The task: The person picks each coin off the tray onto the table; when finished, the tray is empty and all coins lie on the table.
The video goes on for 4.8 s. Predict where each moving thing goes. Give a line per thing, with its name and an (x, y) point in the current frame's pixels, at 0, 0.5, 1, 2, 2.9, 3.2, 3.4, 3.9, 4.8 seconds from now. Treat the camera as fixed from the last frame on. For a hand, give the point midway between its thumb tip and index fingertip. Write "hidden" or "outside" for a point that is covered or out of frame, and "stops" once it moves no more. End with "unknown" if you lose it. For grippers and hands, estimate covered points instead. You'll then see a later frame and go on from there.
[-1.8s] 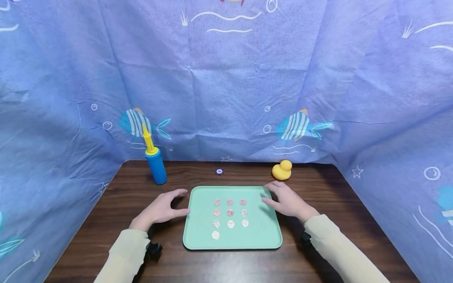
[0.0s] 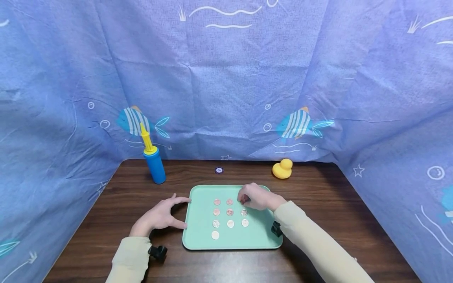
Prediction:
copper coin: (243, 202) (244, 202) (245, 203) (274, 192) (280, 193) stops
right hand: (242, 205) (243, 204) (245, 205) (275, 193) (281, 194) (280, 194) (280, 194) (278, 191) (244, 196)

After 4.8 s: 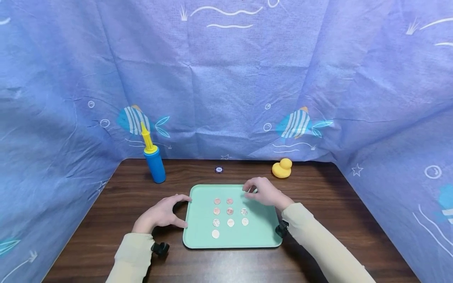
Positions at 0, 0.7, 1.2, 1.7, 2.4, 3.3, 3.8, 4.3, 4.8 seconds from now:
copper coin: (230, 201) (229, 201) (229, 201) (230, 201) (234, 201) (251, 196) (267, 192) (280, 190) (287, 191)
right hand: (244, 195) (228, 203) (227, 203) (229, 204) (233, 204) (251, 197) (266, 193) (280, 192) (288, 192)

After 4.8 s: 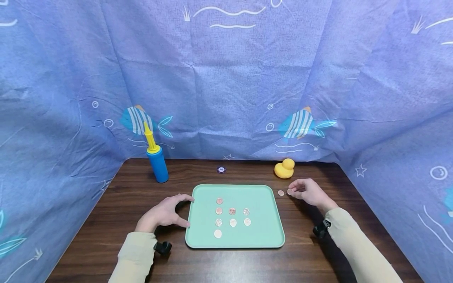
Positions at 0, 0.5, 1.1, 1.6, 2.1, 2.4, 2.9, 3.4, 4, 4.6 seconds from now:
right hand: (290, 192) (290, 194) (289, 195) (286, 192) (265, 190) (253, 192) (234, 195) (219, 202) stops

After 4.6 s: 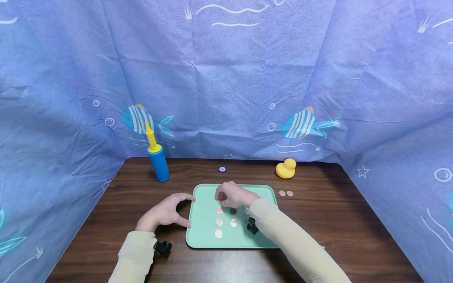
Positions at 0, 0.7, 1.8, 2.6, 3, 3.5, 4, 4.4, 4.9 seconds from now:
copper coin: (220, 201) (221, 202) (235, 200) (266, 192) (277, 191) (290, 189) (298, 193) stops
right hand: (219, 204) (219, 204) (234, 203) (265, 194) (277, 193) (290, 191) (298, 195) stops

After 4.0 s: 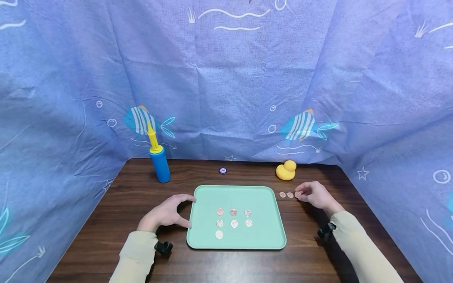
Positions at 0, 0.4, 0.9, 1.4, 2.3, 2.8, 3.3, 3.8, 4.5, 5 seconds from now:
right hand: (298, 196) (300, 197) (299, 197) (298, 196) (286, 193) (260, 206) (249, 214) stops

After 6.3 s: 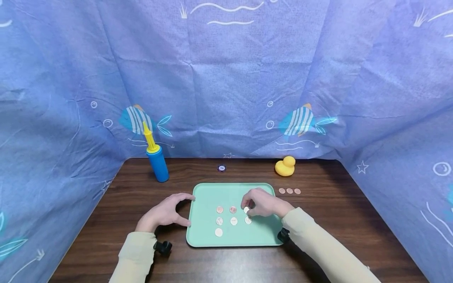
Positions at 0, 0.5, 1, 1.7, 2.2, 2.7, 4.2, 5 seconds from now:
silver coin: (246, 209) (247, 209) (256, 202) (281, 193) (285, 199) (285, 202) (284, 198) hidden
right hand: (246, 213) (247, 212) (256, 204) (282, 194) (286, 200) (287, 203) (286, 200) (263, 196)

